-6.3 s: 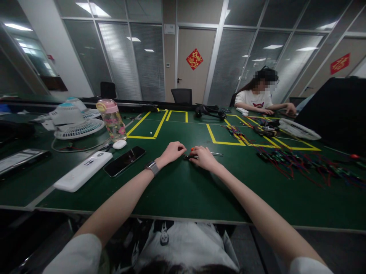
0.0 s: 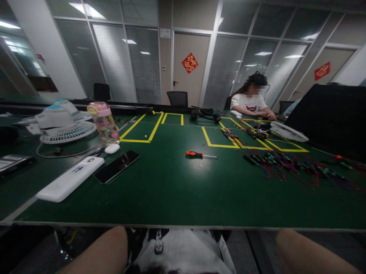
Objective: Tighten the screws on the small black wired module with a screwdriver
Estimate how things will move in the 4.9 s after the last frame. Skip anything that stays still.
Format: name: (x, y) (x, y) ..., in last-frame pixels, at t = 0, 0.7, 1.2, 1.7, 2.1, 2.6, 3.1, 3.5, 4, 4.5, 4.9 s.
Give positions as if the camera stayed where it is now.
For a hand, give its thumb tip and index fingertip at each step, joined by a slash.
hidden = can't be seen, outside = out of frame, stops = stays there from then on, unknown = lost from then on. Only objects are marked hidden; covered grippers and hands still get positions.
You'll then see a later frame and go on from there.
orange and black screwdriver: (198, 155) (198, 155) (198, 155) (198, 155) (198, 155) (198, 155) (198, 155) (196, 154) (193, 152) (189, 150) (189, 150)
small black module with red wires: hidden hidden hidden hidden hidden hidden (225, 130) (224, 132) (217, 137) (210, 139) (215, 139)

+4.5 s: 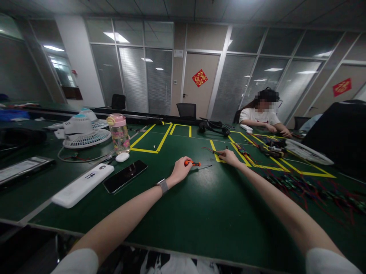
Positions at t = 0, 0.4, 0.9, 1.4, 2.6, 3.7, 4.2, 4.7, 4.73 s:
orange and black screwdriver: (197, 164) (197, 164) (196, 164) (191, 159) (213, 169) (217, 165) stops
small black module with red wires: (219, 153) (224, 154) (227, 155) (213, 158) (200, 177) stops
black smartphone: (126, 176) (126, 176) (126, 176) (126, 176) (131, 173) (154, 156) (153, 156) (150, 156) (150, 156)
left hand: (190, 163)/(193, 163) (191, 163)/(193, 163) (191, 164)/(193, 163) (184, 155)/(184, 154) (136, 172)/(131, 164) (149, 161)/(153, 150) (145, 157)/(152, 150) (140, 157)/(149, 149) (140, 157)/(149, 149)
right hand: (220, 156)/(217, 152) (222, 157)/(222, 152) (224, 156)/(224, 153) (215, 159)/(213, 159) (208, 157)/(207, 165) (216, 156)/(218, 161) stops

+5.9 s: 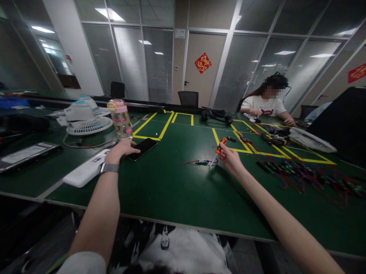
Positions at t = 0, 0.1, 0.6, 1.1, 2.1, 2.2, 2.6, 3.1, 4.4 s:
orange and black screwdriver: (218, 150) (218, 151) (218, 149) (223, 144) (216, 147) (216, 147) (215, 147) (203, 146) (200, 146)
left hand: (138, 152)/(137, 146) (141, 154)/(137, 148) (142, 158)/(134, 151) (158, 148)/(154, 143) (199, 164)/(201, 163) (199, 164)/(201, 163) (199, 163)/(200, 163) (194, 165)/(196, 165) (199, 139)/(205, 129)
right hand: (219, 143)/(220, 149) (219, 143)/(220, 148) (219, 142)/(219, 147) (224, 139)/(224, 145) (216, 144)/(224, 138) (216, 144)/(224, 139) (214, 144)/(221, 138) (201, 145)/(203, 133) (197, 147)/(195, 143)

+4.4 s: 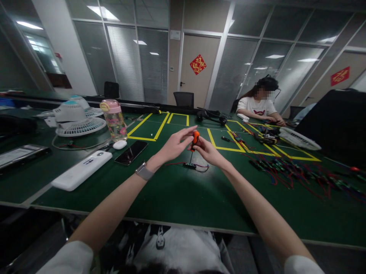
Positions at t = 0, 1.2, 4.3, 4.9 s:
left hand: (193, 139)/(199, 130) (198, 138)/(202, 137) (193, 134)/(199, 133) (199, 138)/(203, 138)
right hand: (192, 147)/(190, 143) (191, 168)/(189, 166) (213, 151)/(210, 144) (190, 167)/(189, 167)

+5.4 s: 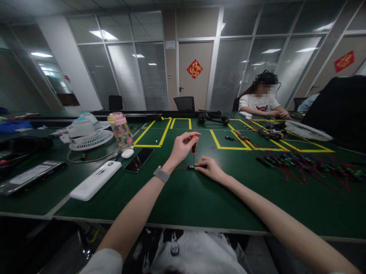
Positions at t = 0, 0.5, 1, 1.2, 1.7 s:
left hand: (199, 137)/(201, 136) (195, 137)/(195, 136) (195, 137)/(195, 134) (192, 135)/(196, 131) (192, 134)/(195, 132)

